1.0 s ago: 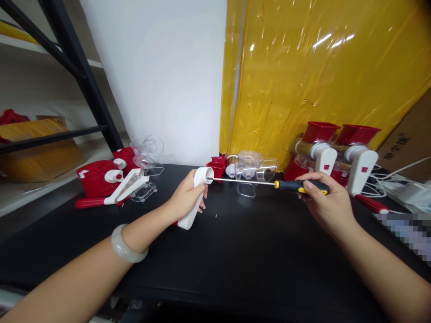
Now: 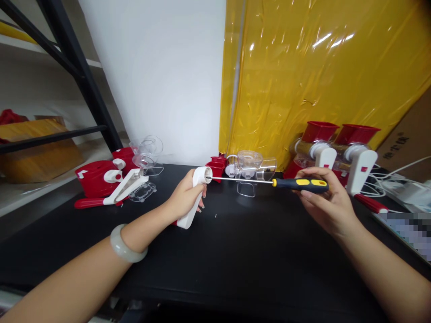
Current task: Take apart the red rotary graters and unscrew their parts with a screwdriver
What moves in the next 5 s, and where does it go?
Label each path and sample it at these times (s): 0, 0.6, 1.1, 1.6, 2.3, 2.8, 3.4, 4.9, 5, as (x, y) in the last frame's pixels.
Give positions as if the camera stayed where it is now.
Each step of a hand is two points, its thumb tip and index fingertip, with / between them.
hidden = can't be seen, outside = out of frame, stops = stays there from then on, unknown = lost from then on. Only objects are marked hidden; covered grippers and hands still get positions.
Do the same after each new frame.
black and yellow screwdriver: (275, 182) (274, 183) (271, 181) (260, 174) (263, 185) (263, 186) (263, 191) (260, 194) (260, 194)
white crank arm with red grip: (193, 197) (193, 197) (192, 195) (190, 185) (196, 177) (196, 176) (195, 177) (204, 182) (204, 182)
small silver screw: hidden hidden hidden hidden hidden hidden (200, 203) (230, 208) (230, 208)
left hand: (207, 187)/(205, 177) (206, 186)/(205, 176) (205, 183)/(202, 174) (200, 176)/(193, 167) (204, 179)/(193, 159) (203, 179)/(192, 161) (203, 178)/(192, 159) (213, 189)/(213, 176) (212, 188)/(212, 172)
right hand: (301, 190)/(306, 175) (308, 192)/(306, 173) (294, 193)/(299, 177) (284, 181)/(279, 170) (288, 190)/(283, 180) (284, 186)/(279, 182) (287, 186)/(287, 181) (274, 195)/(279, 188) (274, 199)/(277, 191)

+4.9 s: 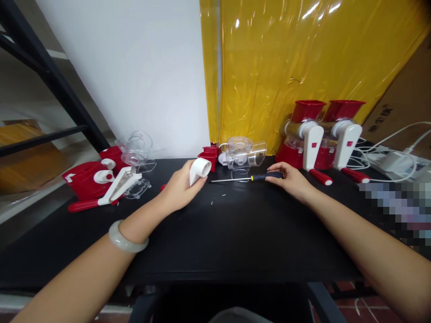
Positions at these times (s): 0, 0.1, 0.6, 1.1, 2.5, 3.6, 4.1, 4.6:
black and yellow screwdriver: (251, 179) (251, 179) (249, 182) (267, 182) stops
white crank arm with red grip: (195, 172) (194, 172) (196, 174) (203, 183) (211, 188) (199, 180) (186, 178) (190, 191)
white crank cover plate: hidden hidden hidden hidden hidden (221, 179) (233, 168) (225, 173)
left hand: (205, 179)/(203, 166) (203, 178)/(202, 162) (207, 185)/(199, 164) (207, 188)/(213, 172) (207, 193)/(218, 178) (204, 186)/(206, 167) (191, 166)/(189, 152) (202, 181)/(197, 177)
right hand: (265, 178)/(269, 170) (265, 182)/(268, 174) (257, 185)/(253, 182) (215, 184)/(217, 190) (220, 185)/(226, 194) (226, 178)/(228, 192) (240, 163)/(242, 175) (235, 169)/(238, 181)

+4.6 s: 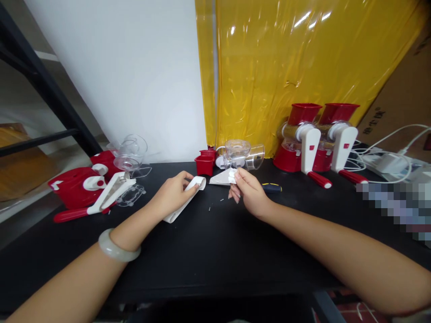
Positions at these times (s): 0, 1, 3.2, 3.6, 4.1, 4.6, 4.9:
white crank arm with red grip: (187, 197) (180, 206) (180, 206) (187, 195) (202, 193) (209, 200) (210, 201)
white crank cover plate: (223, 178) (212, 184) (109, 184) hidden hidden hidden hidden
small red latch: hidden hidden (193, 193) (193, 192) (209, 187) hidden hidden
left hand: (199, 186)/(194, 182) (204, 184)/(206, 184) (116, 200)/(111, 192) (189, 208)/(195, 183) (205, 196)/(205, 179) (214, 208)/(214, 189) (214, 209)/(216, 191)
right hand: (233, 174)/(237, 186) (228, 179)/(229, 189) (226, 193)/(220, 176) (227, 193)/(219, 178) (224, 195)/(213, 192) (217, 202)/(215, 198) (218, 201)/(216, 200)

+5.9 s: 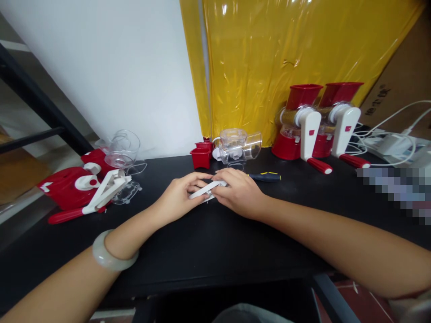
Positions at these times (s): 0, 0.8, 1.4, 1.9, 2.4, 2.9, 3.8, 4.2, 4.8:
left hand: (211, 197)/(214, 179) (211, 199)/(215, 180) (210, 199)/(214, 182) (212, 199)/(215, 182) (211, 201)/(215, 183) (209, 201)/(216, 183) (202, 190)/(210, 176) (202, 191)/(209, 175) (208, 193)/(212, 177)
right hand: (216, 194)/(213, 192) (216, 193)/(216, 193) (217, 194)/(215, 195) (216, 196)/(214, 196) (213, 199)/(212, 198) (213, 198)/(212, 198) (213, 201)/(217, 203) (216, 198)/(220, 201) (218, 189)/(217, 170)

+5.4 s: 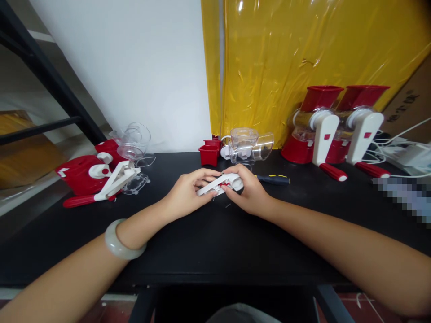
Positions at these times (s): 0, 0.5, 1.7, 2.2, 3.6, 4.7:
white crank arm with red grip: (217, 185) (217, 186) (215, 186) (215, 184) (214, 189) (207, 176)
left hand: (217, 194)/(221, 176) (219, 197)/(224, 182) (214, 195)/(221, 182) (215, 194)/(221, 177) (213, 195)/(219, 191) (210, 181)/(212, 175)
right hand: (226, 187)/(224, 175) (224, 188)/(225, 178) (226, 198)/(218, 175) (225, 187)/(223, 171) (232, 207)/(224, 179) (233, 190)/(232, 184)

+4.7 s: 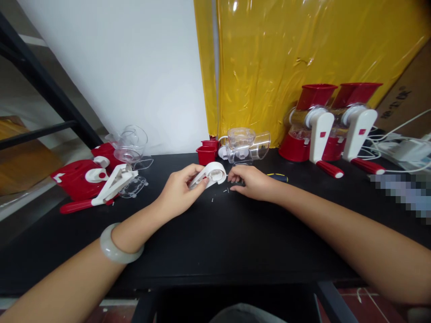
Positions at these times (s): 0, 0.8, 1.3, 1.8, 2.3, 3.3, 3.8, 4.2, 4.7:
white crank arm with red grip: (205, 177) (201, 177) (210, 186) (167, 186) (140, 186) (103, 181) (107, 179) (111, 175) (93, 187)
small red latch: hidden (204, 192) (218, 189) (227, 187) (224, 198) stops
left hand: (209, 181)/(210, 176) (207, 181)/(207, 174) (212, 191)/(215, 184) unknown
right hand: (232, 190)/(231, 184) (225, 182)/(218, 169) (226, 185)/(221, 183) (229, 187)/(226, 185) (229, 201)/(228, 197) (229, 203)/(226, 201) (228, 203)/(226, 201) (228, 197)/(224, 191) (250, 181)/(247, 180)

